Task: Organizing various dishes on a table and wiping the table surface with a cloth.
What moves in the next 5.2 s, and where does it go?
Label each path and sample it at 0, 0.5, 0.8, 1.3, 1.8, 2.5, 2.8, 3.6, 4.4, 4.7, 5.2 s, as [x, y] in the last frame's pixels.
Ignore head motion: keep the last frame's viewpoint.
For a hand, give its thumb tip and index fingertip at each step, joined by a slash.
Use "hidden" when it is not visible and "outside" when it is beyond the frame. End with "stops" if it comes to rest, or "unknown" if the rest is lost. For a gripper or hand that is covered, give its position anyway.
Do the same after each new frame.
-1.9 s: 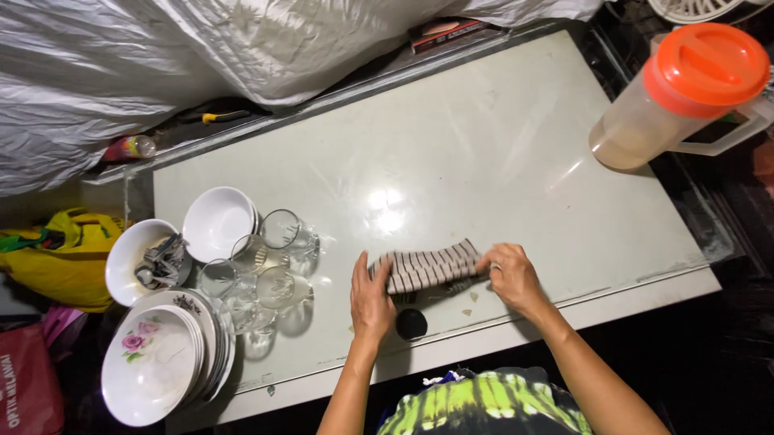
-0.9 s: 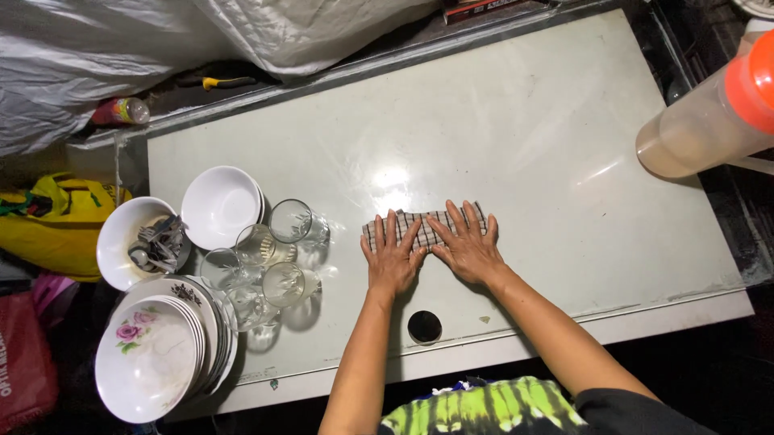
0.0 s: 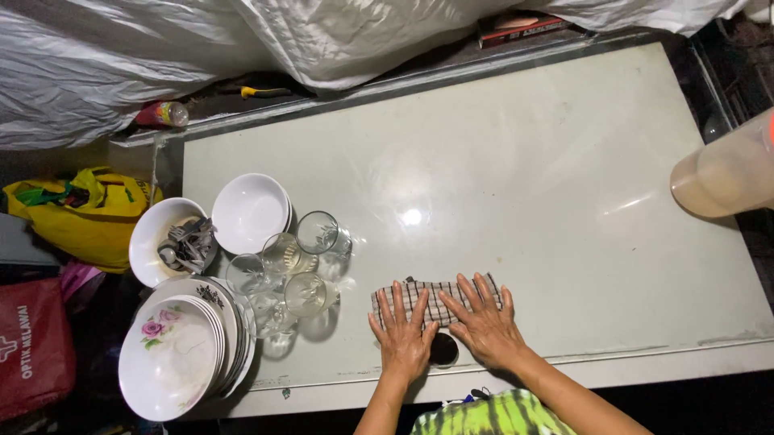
checkered cloth: [435, 301] [421, 171] [409, 99] [406, 92] [448, 179] [555, 310] [582, 251] [607, 252] [588, 261] [578, 276] [555, 259]
plastic pitcher with orange lid: [734, 169] [734, 169] [734, 169] [734, 169] [734, 169] [734, 169] [734, 169] [734, 169] [734, 169] [764, 131] [555, 189]
left hand: [436, 325]/[425, 291] [422, 182]/[410, 158] [410, 107]/[397, 87] [409, 97]/[395, 81] [448, 193]/[437, 168] [536, 330]/[553, 304] [567, 273]/[577, 242] [599, 278]/[606, 242] [565, 278]/[580, 249] [548, 287]/[542, 251] [539, 164]/[511, 145]
right hand: [449, 330]/[441, 294] [434, 184]/[427, 159] [420, 109]/[415, 85] [419, 93]/[412, 73] [464, 190]/[457, 166] [582, 330]/[583, 298] [603, 266]/[616, 236] [628, 269]/[645, 239] outside outside [651, 169]/[643, 198]

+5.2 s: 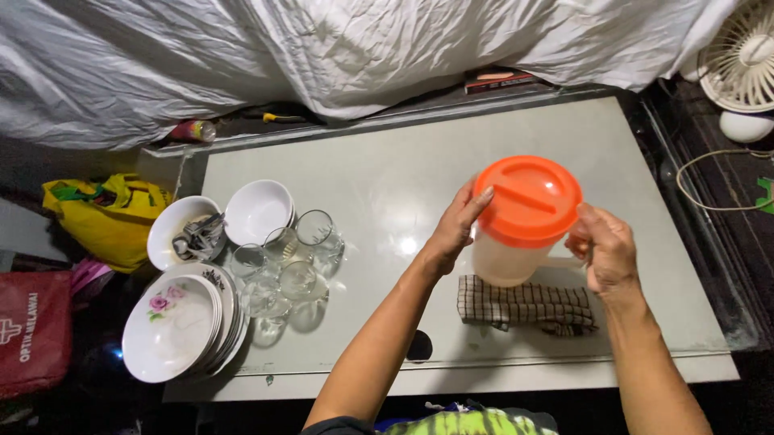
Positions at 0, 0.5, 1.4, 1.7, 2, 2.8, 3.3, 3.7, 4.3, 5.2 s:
checkered cloth: [525, 306] [525, 306] [525, 306] [525, 306] [525, 306] [519, 290] [504, 295] [454, 278] [429, 277] [439, 283]
plastic pitcher with orange lid: [520, 224] [372, 185] [235, 153] [232, 155] [211, 147] [205, 155] stops
left hand: [492, 195]/[477, 180] [324, 166]/[321, 132] [183, 142]/[172, 126] [179, 140]/[170, 142] [209, 148]/[158, 133] [486, 319]/[500, 292] [463, 308]/[464, 300] [432, 284]/[422, 264] [377, 294]/[386, 274] [392, 303]/[386, 272]
right hand: [585, 207]/[582, 231] [374, 199]/[368, 172] [223, 135]/[232, 132] [228, 129]/[233, 115] [293, 129]/[296, 122] [549, 317]/[554, 292] [540, 311]/[543, 300] [475, 280]/[475, 268] [488, 308]/[494, 294] [487, 305]/[493, 291]

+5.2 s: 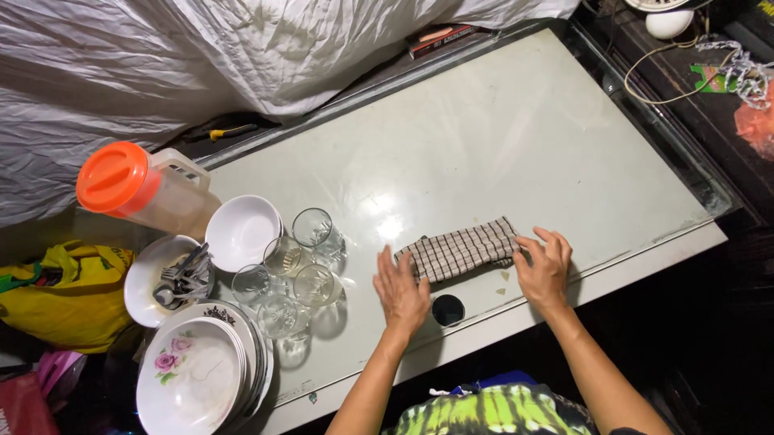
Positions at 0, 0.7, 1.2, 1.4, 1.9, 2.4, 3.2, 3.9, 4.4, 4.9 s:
checkered cloth: [458, 251] [460, 199] [525, 171] [603, 188] [635, 146] [576, 63] [535, 5] [475, 92] [435, 60] [460, 128]
left hand: [422, 285]/[406, 257] [453, 229]/[443, 205] [517, 204]/[504, 183] [595, 228]/[583, 204] [615, 181]/[606, 156] [555, 101]/[543, 84] [521, 40]/[511, 27] [461, 131]/[451, 118] [424, 96]/[413, 82] [449, 166]/[436, 149]
right hand: [513, 256]/[514, 241] [469, 223]/[464, 196] [535, 192]/[528, 167] [618, 212]/[611, 186] [619, 182]/[642, 153] [558, 100]/[572, 71] [529, 35]/[541, 14] [482, 128]/[481, 101] [444, 92]/[438, 74] [473, 155]/[463, 133]

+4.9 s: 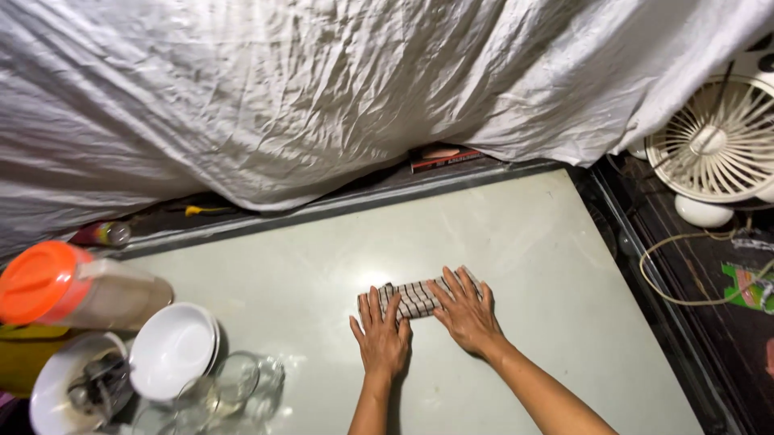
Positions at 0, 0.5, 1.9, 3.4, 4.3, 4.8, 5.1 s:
checkered cloth: [415, 300] [417, 420] outside outside [653, 378] [603, 417] outside
left hand: [405, 321]/[396, 295] outside/[391, 411] outside/[513, 431] outside [637, 400]/[640, 362] outside/[597, 411] outside
right hand: [436, 313]/[430, 282] outside/[434, 402] outside/[553, 424] outside [676, 404]/[690, 371] outside/[641, 407] outside/[539, 433]

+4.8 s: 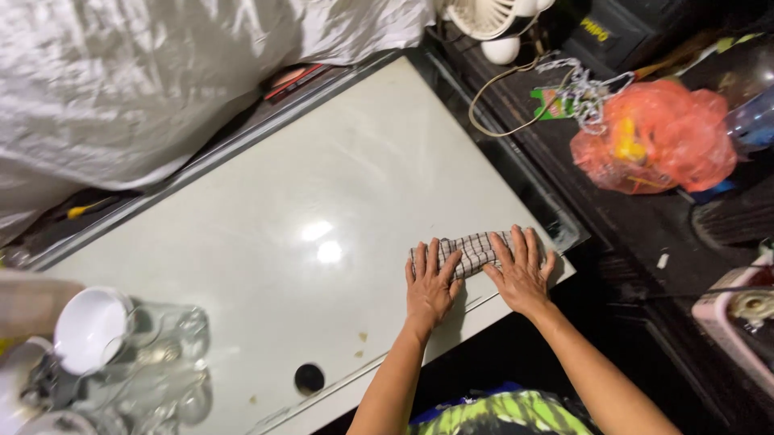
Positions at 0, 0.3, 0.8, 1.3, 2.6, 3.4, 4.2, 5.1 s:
checkered cloth: [467, 255] [400, 309] [362, 348] [378, 289] [393, 302] [366, 310] [355, 301] [342, 341]
left hand: [460, 283]/[457, 252] [391, 340]/[382, 307] [363, 385]/[344, 353] [381, 316]/[369, 288] [382, 335]/[375, 302] [367, 331]/[352, 302] [355, 325]/[336, 300] [341, 364]/[323, 335]
right hand: [488, 268]/[495, 236] [419, 324]/[419, 287] [385, 366]/[372, 336] [401, 301]/[391, 271] [416, 317]/[409, 283] [384, 331]/[372, 300] [376, 323]/[361, 290] [366, 360]/[349, 332]

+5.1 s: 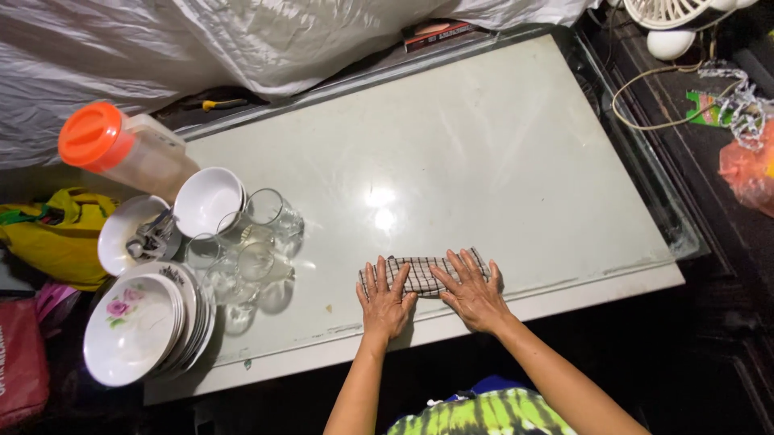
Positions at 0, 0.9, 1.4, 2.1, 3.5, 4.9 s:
checkered cloth: [423, 274] [416, 220] [397, 242] [372, 187] [374, 155] [505, 120]
left hand: [416, 295]/[406, 265] [409, 240]/[397, 223] [393, 262]/[382, 234] [367, 200]/[360, 178] [374, 171]/[360, 153] [502, 136]/[495, 116]
right hand: [442, 297]/[433, 268] [444, 238]/[429, 215] [419, 267]/[407, 242] [385, 205]/[379, 182] [386, 164]/[381, 142] [527, 131]/[527, 106]

